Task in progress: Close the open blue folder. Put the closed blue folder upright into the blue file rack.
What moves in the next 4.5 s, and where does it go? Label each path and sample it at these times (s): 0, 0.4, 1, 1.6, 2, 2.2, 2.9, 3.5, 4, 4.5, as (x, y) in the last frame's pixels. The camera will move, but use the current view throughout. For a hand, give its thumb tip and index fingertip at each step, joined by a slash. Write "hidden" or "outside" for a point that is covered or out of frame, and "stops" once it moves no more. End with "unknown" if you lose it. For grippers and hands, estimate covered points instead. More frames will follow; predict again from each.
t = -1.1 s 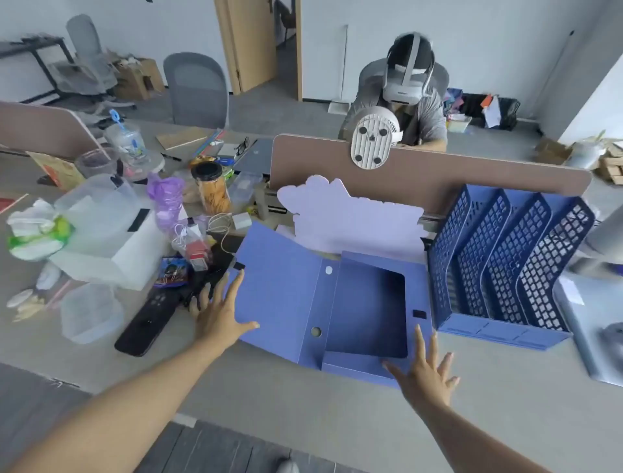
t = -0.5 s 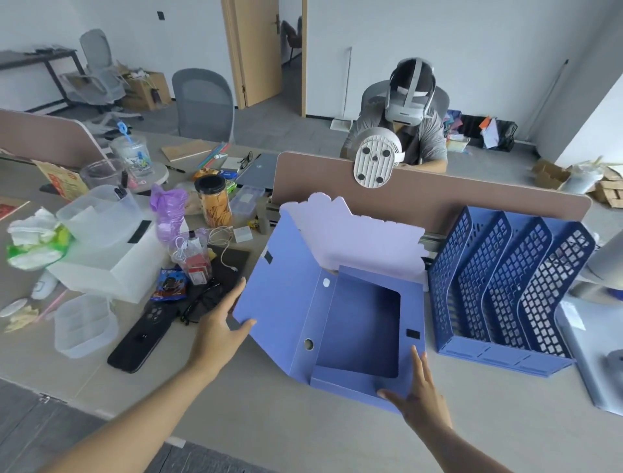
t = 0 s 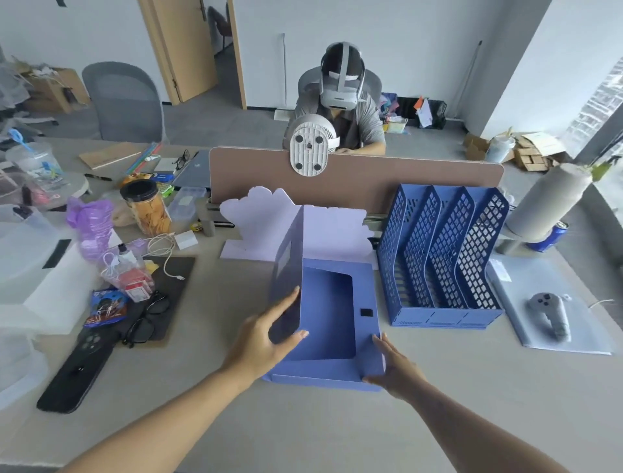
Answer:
blue box folder: (323, 320) (318, 315) (322, 323) (327, 325) (325, 325) (324, 326) (340, 241) (486, 212) (462, 235) (440, 224)
left hand: (308, 335)/(299, 289) (338, 353)/(328, 300) (319, 337)/(290, 295) (322, 341)/(297, 296) (325, 341)/(298, 291) (323, 342)/(294, 291) (325, 270)/(292, 207) (461, 225)/(435, 167) (465, 205)/(435, 173) (452, 202)/(429, 160)
right hand: (365, 375)/(375, 333) (347, 307)/(348, 295) (362, 348)/(371, 319) (367, 355)/(374, 323) (362, 352)/(369, 316) (363, 357)/(369, 320) (371, 261)/(419, 240) (520, 239)/(560, 222) (466, 247)/(502, 243) (438, 243)/(467, 240)

